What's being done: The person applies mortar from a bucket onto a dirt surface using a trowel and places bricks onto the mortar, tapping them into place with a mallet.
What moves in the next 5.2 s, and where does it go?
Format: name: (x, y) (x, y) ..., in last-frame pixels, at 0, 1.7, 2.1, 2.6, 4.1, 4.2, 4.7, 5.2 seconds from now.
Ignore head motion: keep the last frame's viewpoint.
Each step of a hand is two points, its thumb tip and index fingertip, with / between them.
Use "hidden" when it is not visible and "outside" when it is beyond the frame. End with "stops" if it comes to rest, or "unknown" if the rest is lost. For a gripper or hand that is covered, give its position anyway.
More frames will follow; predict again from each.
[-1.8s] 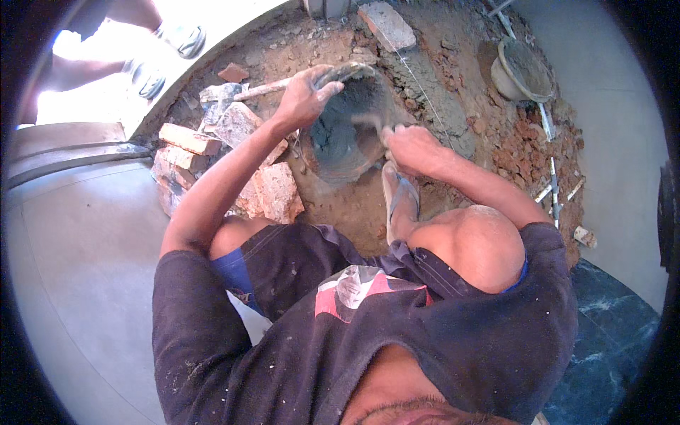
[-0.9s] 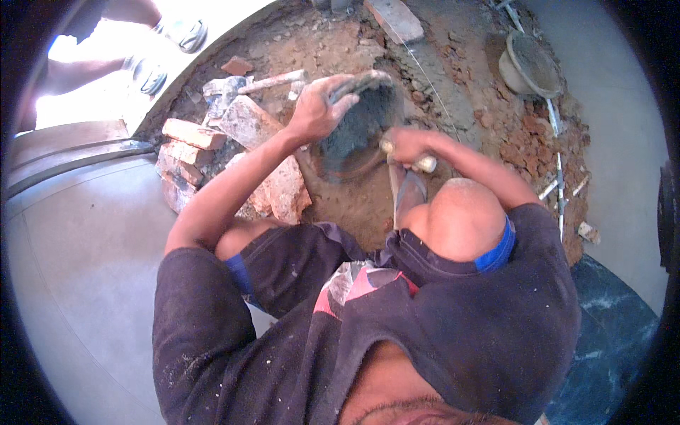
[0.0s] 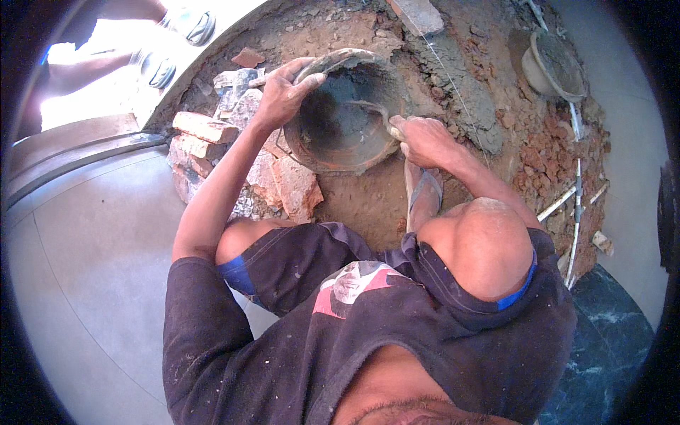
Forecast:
dark mortar-coated bucket: (342, 113) (365, 121) (362, 118) (366, 118) (361, 120) (361, 118) (348, 109) (349, 110)
wooden-handled trowel: (375, 110) (382, 130) (388, 117) (389, 115) (362, 150) (358, 147) (426, 123) (485, 93)
left hand: (322, 77)/(318, 65) (351, 88)/(345, 71) (356, 88)/(348, 69) (363, 88)/(356, 70) (345, 90)/(343, 75) (340, 87)/(338, 73) (316, 75)/(315, 65) (315, 77)/(311, 70)
right hand: (407, 142)/(398, 126) (412, 143)/(405, 135) (417, 142)/(408, 130) (409, 146)/(404, 133) (372, 175)/(367, 165) (368, 175)/(363, 165) (448, 170)/(440, 154) (482, 111)/(491, 97)

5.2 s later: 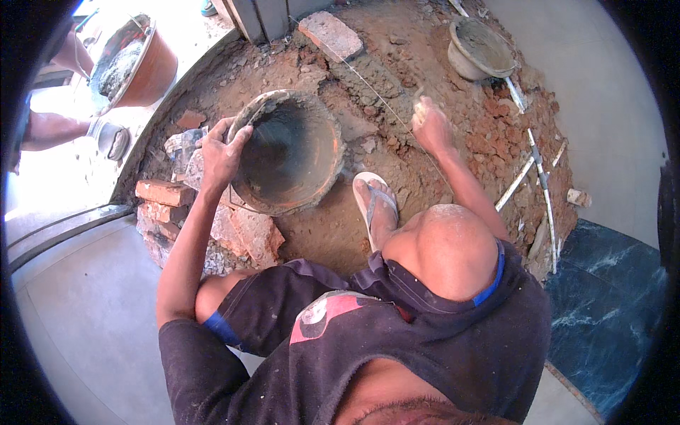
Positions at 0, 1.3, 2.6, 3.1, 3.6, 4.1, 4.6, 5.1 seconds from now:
dark mortar-coated bucket: (285, 151) (284, 140) (93, 155) hidden hidden hidden hidden hidden
wooden-handled trowel: (414, 98) (444, 121) (346, 126) (327, 153) (322, 152) (331, 158) stops
whole orange brick: (194, 170) (194, 170) (194, 170) (194, 170) (209, 184) (246, 146) (303, 119) (409, 85)
left hand: (248, 128)/(244, 122) (237, 128)/(230, 122) (40, 182)/(37, 180) (165, 159)/(160, 166) (231, 163)/(195, 196) (251, 144)/(247, 132) (281, 123)/(294, 110) (303, 138)/(298, 135)
right hand: (415, 116)/(421, 99) (451, 125)/(461, 115) (351, 151)/(353, 147) (335, 178)/(338, 162) (327, 162)/(331, 146) (284, 156)/(283, 126) (310, 150)/(315, 104) (414, 106)/(420, 82)

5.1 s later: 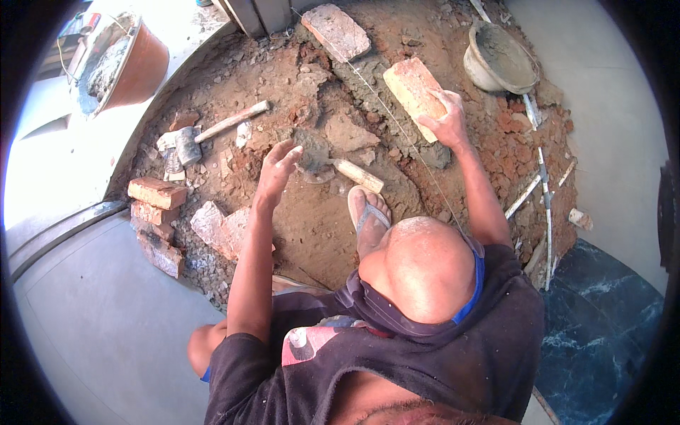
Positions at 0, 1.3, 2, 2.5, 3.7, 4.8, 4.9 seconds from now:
whole orange brick: (418, 97) (390, 88) (394, 93) stops
rubber mallet: (204, 136) (204, 136) (214, 122) (398, 72) (430, 99) (410, 71) (414, 70)
left hand: (298, 148)/(294, 141) (262, 126)/(256, 123) (216, 133)/(222, 115) (383, 104)/(397, 88) (401, 107)/(396, 81) (386, 115)/(402, 94) (385, 116)/(401, 94)
right hand: (421, 119)/(430, 93) (390, 114)/(399, 88) (325, 124)/(322, 94) (409, 114)/(412, 114) (434, 130)/(433, 135) (423, 98)/(418, 106) (424, 98)/(418, 106)

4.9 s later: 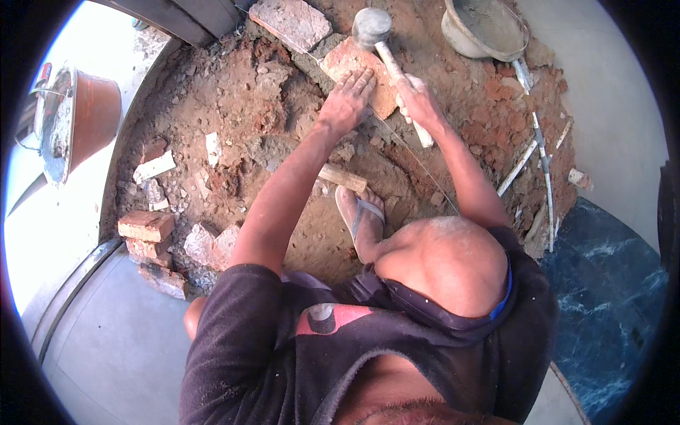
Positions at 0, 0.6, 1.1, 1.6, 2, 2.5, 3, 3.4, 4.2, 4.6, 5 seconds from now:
wooden-handled trowel: (322, 170) (322, 170) (322, 170) (322, 170) (322, 170) (322, 170) (297, 170) (302, 125) (530, 36) (530, 19) hidden
rubber mallet: (382, 49) (411, 84) (409, 90) (399, 69) (377, 58) (315, 87) (187, 150) (173, 183) (163, 237) (181, 281) (216, 297)
beige mortar bucket: (483, 28) (483, 28) (483, 28) (483, 28) (483, 28) (483, 28) (483, 28) (483, 28) (483, 28) (486, 21) (566, 65)
left hand: (358, 103)/(373, 76) (356, 98)/(371, 76) (354, 97)/(371, 76) (356, 101)/(372, 78) (355, 100)/(371, 78) (325, 92)/(333, 87) (198, 143)/(191, 143) (180, 178)/(173, 182) (165, 249)/(158, 249) (185, 292)/(180, 296) (218, 305)/(216, 310)
right hand: (398, 79)/(393, 88) (422, 119)/(414, 126) (421, 126)/(415, 129) (410, 106)/(409, 107) (397, 88)/(395, 94) (346, 118)/(345, 129) (320, 184)/(321, 164) (340, 154)/(342, 131) (517, 37)/(518, 43) (521, 25)/(519, 28) (585, 18)/(577, 13)

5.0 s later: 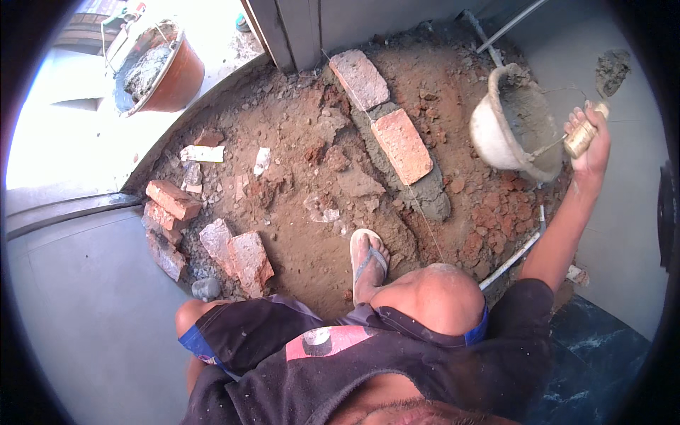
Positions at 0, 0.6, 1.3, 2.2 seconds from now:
wooden-handled trowel: (602, 98) (308, 110) (324, 198) (393, 212)
rubber mallet: (206, 291) (200, 315) stops
beige mortar bucket: (514, 125) (289, 200) (287, 187) (287, 183)
left hand: (206, 299)/(202, 302) (234, 215)/(224, 174) (209, 176)/(224, 183) (228, 161)/(229, 168)
right hand: (586, 109)/(582, 105) (311, 152)/(311, 134) (364, 215)/(367, 196) (422, 233)/(425, 215)

